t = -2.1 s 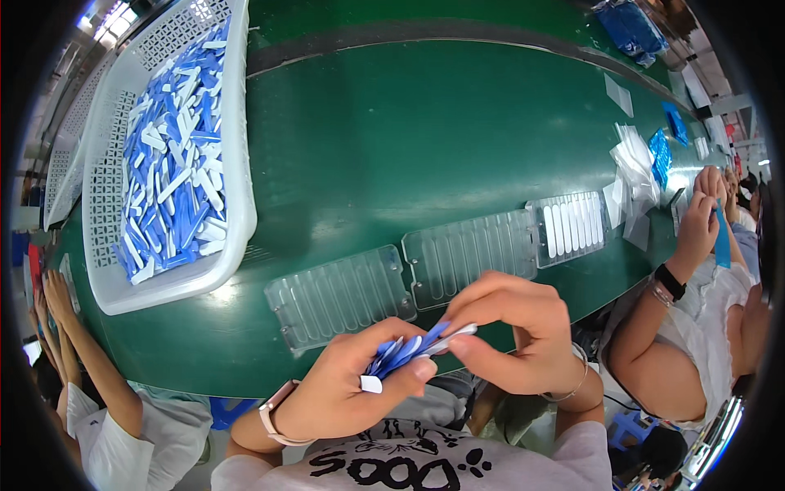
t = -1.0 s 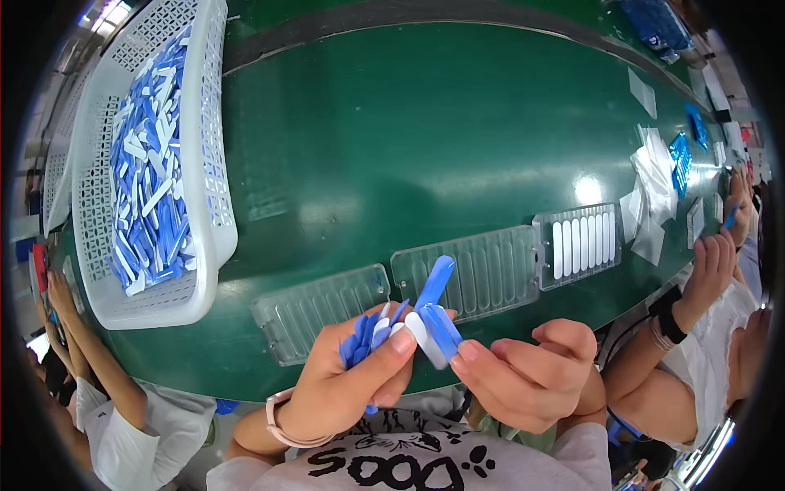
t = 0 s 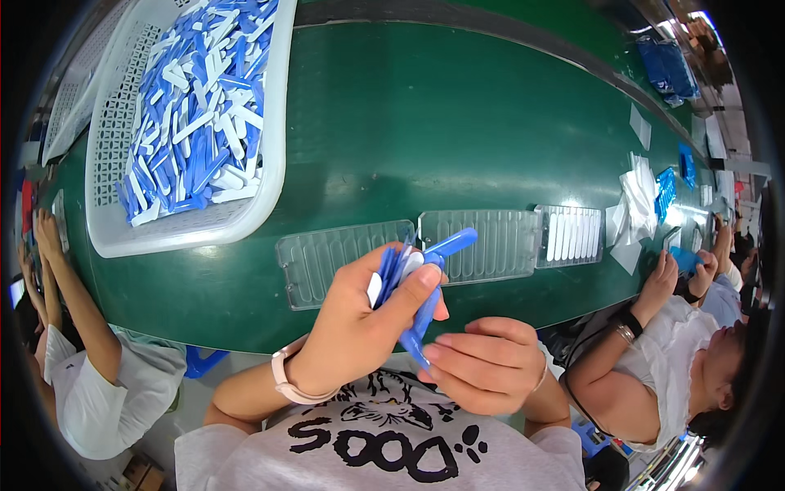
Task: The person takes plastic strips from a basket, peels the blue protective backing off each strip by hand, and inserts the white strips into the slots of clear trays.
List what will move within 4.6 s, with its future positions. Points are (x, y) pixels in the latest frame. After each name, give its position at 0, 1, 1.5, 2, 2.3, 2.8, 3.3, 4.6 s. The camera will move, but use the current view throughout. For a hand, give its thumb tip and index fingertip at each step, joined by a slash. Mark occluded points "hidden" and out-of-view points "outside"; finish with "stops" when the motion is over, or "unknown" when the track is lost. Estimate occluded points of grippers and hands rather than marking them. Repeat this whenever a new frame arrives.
bunch of blue and white strips: (396, 277) (386, 271) (402, 259) (429, 256) (427, 254) (430, 276) (414, 285) (405, 272)
white plastic strip: hidden (545, 236) (517, 254) (512, 275) (516, 270) stops
white plastic strip: hidden hidden hidden hidden hidden (532, 269) (500, 269) (507, 257)
left hand: (432, 268)/(436, 283) (421, 260)/(424, 274) (434, 254)/(440, 270) (465, 250)/(465, 271) (458, 249)/(459, 267) (463, 274)/(461, 289) (447, 285)/(435, 291) (429, 264)/(435, 278)
right hand: (433, 363)/(446, 367) (548, 245)/(555, 233) (524, 260)/(527, 208) (520, 282)/(523, 239) (512, 291)/(504, 258) (527, 283)/(536, 266) (497, 267)/(509, 230) (527, 296)/(533, 282)

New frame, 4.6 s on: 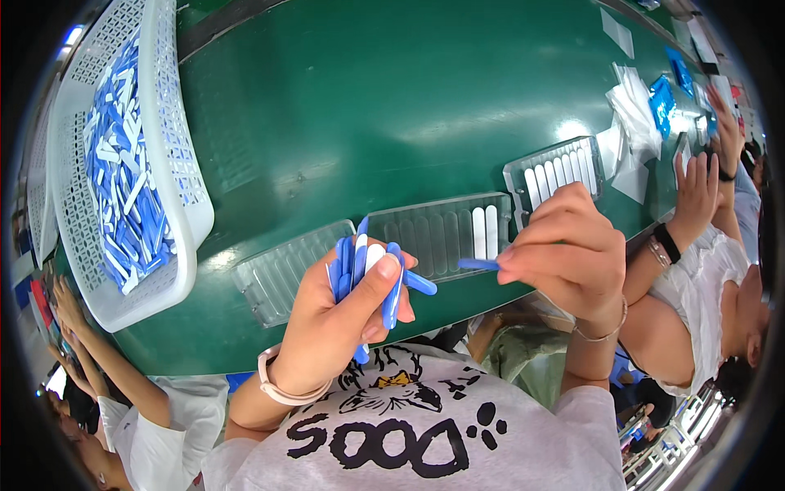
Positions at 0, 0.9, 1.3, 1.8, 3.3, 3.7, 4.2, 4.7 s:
bunch of blue and white strips: (364, 268) (367, 267) (360, 274) (350, 276) (346, 274) (326, 272) (299, 273) (307, 266)
white plastic strip: (480, 264) (462, 228) (462, 228) (462, 228) (462, 228) (420, 254) (440, 222) (458, 224)
white plastic strip: hidden (456, 253) (450, 236) (439, 241) stops
white plastic strip: hidden hidden hidden (425, 294) (468, 241) (469, 231) stops
left hand: (386, 255)/(404, 263) (402, 253)/(412, 261) (408, 273)/(401, 275) (398, 278)/(398, 289) (394, 273)/(395, 274) (372, 267)/(378, 268) (343, 268)/(355, 265) (354, 259)/(357, 271)
right hand: (513, 265)/(515, 251) (479, 264)/(486, 256) (465, 226)/(462, 190) (456, 278)/(453, 269) (489, 281)/(493, 270) (460, 309)/(460, 243) (467, 240)/(472, 239) (460, 257)/(468, 235)

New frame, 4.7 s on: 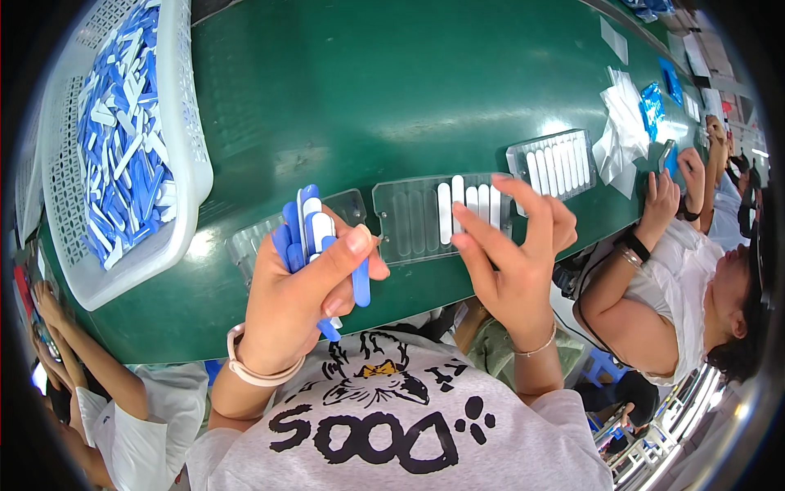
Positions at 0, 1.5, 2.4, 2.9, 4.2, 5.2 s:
bunch of blue and white strips: (309, 236) (338, 252) (330, 288) (343, 313) (364, 289) (332, 280)
white plastic strip: (457, 204) (453, 227) stops
white plastic strip: hidden (439, 195) (439, 210) hidden (421, 223) (423, 218)
left hand: (360, 229)/(360, 243) (371, 258)/(389, 269) (333, 294)/(374, 291) (351, 314)/(394, 325) (391, 294)/(400, 313) (359, 305)/(369, 290)
right hand: (457, 239)/(467, 216) (467, 214)/(448, 196) (439, 224)/(445, 199) (393, 276)/(397, 263) (430, 209)/(439, 182) (419, 268)/(423, 252)

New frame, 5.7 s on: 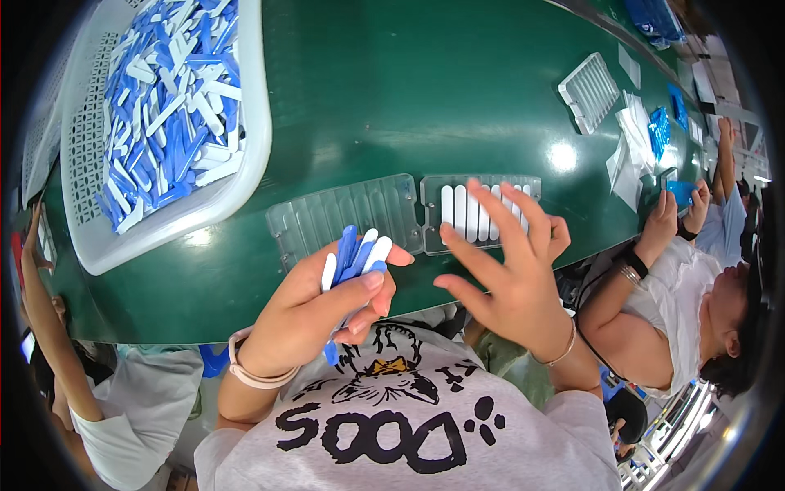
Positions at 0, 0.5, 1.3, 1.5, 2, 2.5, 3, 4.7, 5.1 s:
bunch of blue and white strips: (356, 261) (318, 240) (301, 264) (329, 279) (344, 273) (315, 256) (283, 254) (293, 259) (355, 269)
clear slotted tray: (482, 212) (587, 79) stops
clear slotted tray: (345, 222) (345, 222) (345, 222) (345, 222) (345, 222) (345, 222) (345, 222) (345, 229) (398, 220)
white plastic strip: (526, 206) (566, 186) (566, 186) (566, 186) (566, 186) (566, 186) (566, 186) hidden hidden
white plastic strip: (516, 207) (558, 185) (558, 185) (558, 185) (558, 185) (558, 185) (558, 185) hidden hidden
white plastic strip: (483, 212) (532, 181) (532, 181) (532, 181) (532, 181) (532, 181) (532, 181) hidden hidden
white plastic strip: (472, 214) (524, 181) (524, 181) (524, 181) (524, 181) (524, 181) (524, 181) hidden hidden
white plastic strip: (505, 210) (551, 183) (551, 183) (551, 183) (551, 183) (551, 183) (551, 183) hidden hidden
white plastic strip: (460, 212) (516, 179) (516, 179) (516, 179) (516, 179) (516, 179) (516, 179) hidden hidden
white plastic strip: (448, 214) (507, 179) (507, 179) (507, 179) (507, 179) (507, 179) (507, 179) hidden hidden
white plastic strip: hidden hidden (414, 221) (399, 219) (390, 216) (390, 216) (390, 216) (396, 219) (452, 210)
white plastic strip: hidden hidden hidden hidden hidden (385, 221) (385, 221) (381, 224) (439, 213)
white plastic strip: hidden hidden hidden hidden hidden (395, 166) (380, 233) (371, 226) (427, 216)
left hand: (378, 278)/(398, 265) (321, 208)/(347, 183) (305, 256)/(345, 228) (349, 285)/(382, 260) (357, 280)/(387, 266) (332, 265)/(367, 250) (295, 255)/(328, 247) (303, 267)/(339, 268) (364, 277)/(389, 285)
right hand: (451, 281)/(459, 236) (482, 269)/(491, 227) (425, 202)/(426, 185) (410, 195)/(415, 176) (382, 248)/(378, 242) (422, 173)/(428, 162) (397, 277)/(398, 267) (378, 228)/(382, 183) (444, 247)/(438, 169)

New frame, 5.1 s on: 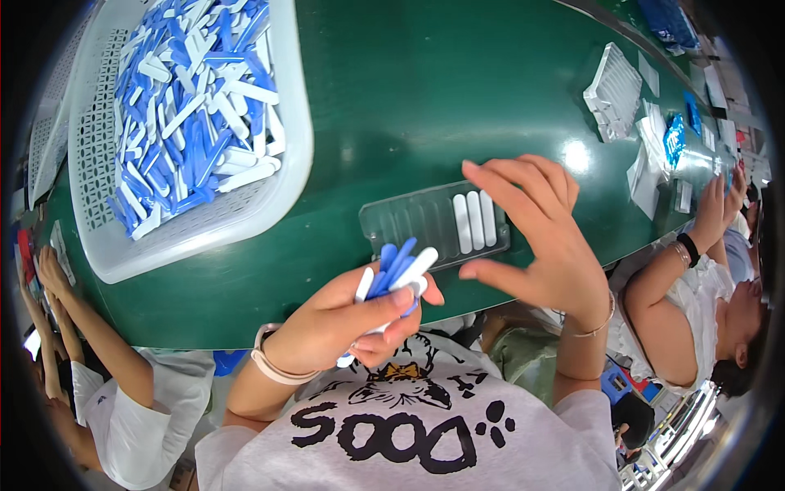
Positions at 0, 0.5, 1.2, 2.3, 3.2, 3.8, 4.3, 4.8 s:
bunch of blue and white strips: (392, 277) (400, 290) (394, 293) (399, 296) (416, 293) (367, 284) (376, 297) (382, 291)
white plastic strip: hidden (496, 187) (447, 232) stops
white plastic strip: hidden hidden hidden hidden (433, 271) (452, 232) (433, 227) (433, 227)
left hand: (403, 286)/(426, 293) (426, 304)/(438, 312) (419, 305)/(431, 313) (425, 309)/(436, 313) (433, 305)/(444, 307) (383, 279)/(393, 294) (392, 297)/(395, 306) (399, 293)/(408, 299)
right hand: (477, 255)/(475, 177) (526, 210)/(533, 200) (467, 280)/(465, 270) (495, 253)/(478, 234) (454, 254)/(451, 249) (475, 223)/(457, 216) (469, 196)/(443, 158) (469, 212)/(461, 182)

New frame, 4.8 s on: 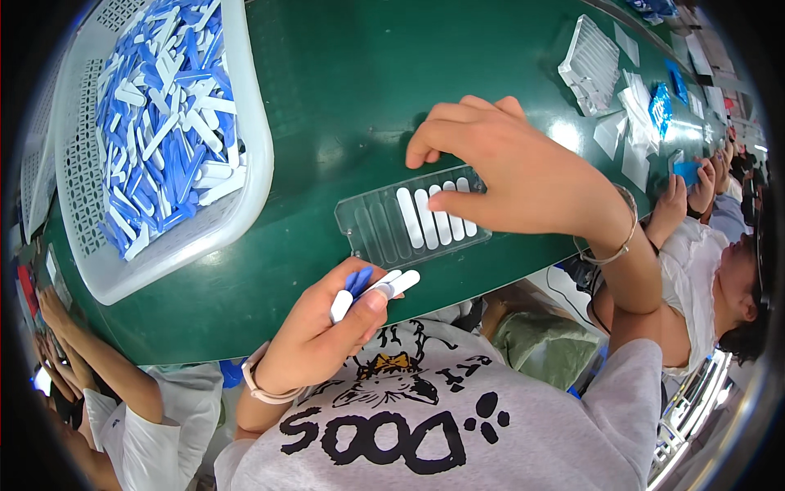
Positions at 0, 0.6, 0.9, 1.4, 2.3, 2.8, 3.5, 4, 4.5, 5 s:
bunch of blue and white strips: (365, 290) (367, 286) (350, 287) (360, 283) (328, 281) (341, 295) (327, 276) (332, 291) (334, 286) (333, 311)
white plastic strip: hidden (419, 280) (415, 314) (397, 310) (405, 227) (388, 226) (388, 226) (388, 226) (388, 226) hidden
white plastic strip: hidden hidden hidden hidden hidden (363, 286) (383, 249) (376, 233) (369, 218) (369, 218)
left hand: (381, 290)/(394, 295) (385, 286)/(400, 289) (372, 288)/(393, 296) (384, 283)/(390, 296) (338, 282)/(367, 288) (361, 293)/(384, 296) (355, 273)/(372, 284) (334, 282)/(372, 295) (344, 275)/(366, 301) (343, 297)/(358, 329)
right hand: (447, 202)/(435, 172) (418, 295)/(423, 273) (441, 322)/(448, 331) (420, 325)/(413, 328) (420, 203)/(404, 167) (394, 291)/(377, 278) (419, 262)/(426, 252) (391, 233)/(399, 209) (380, 266)/(368, 249) (389, 293)/(371, 288)

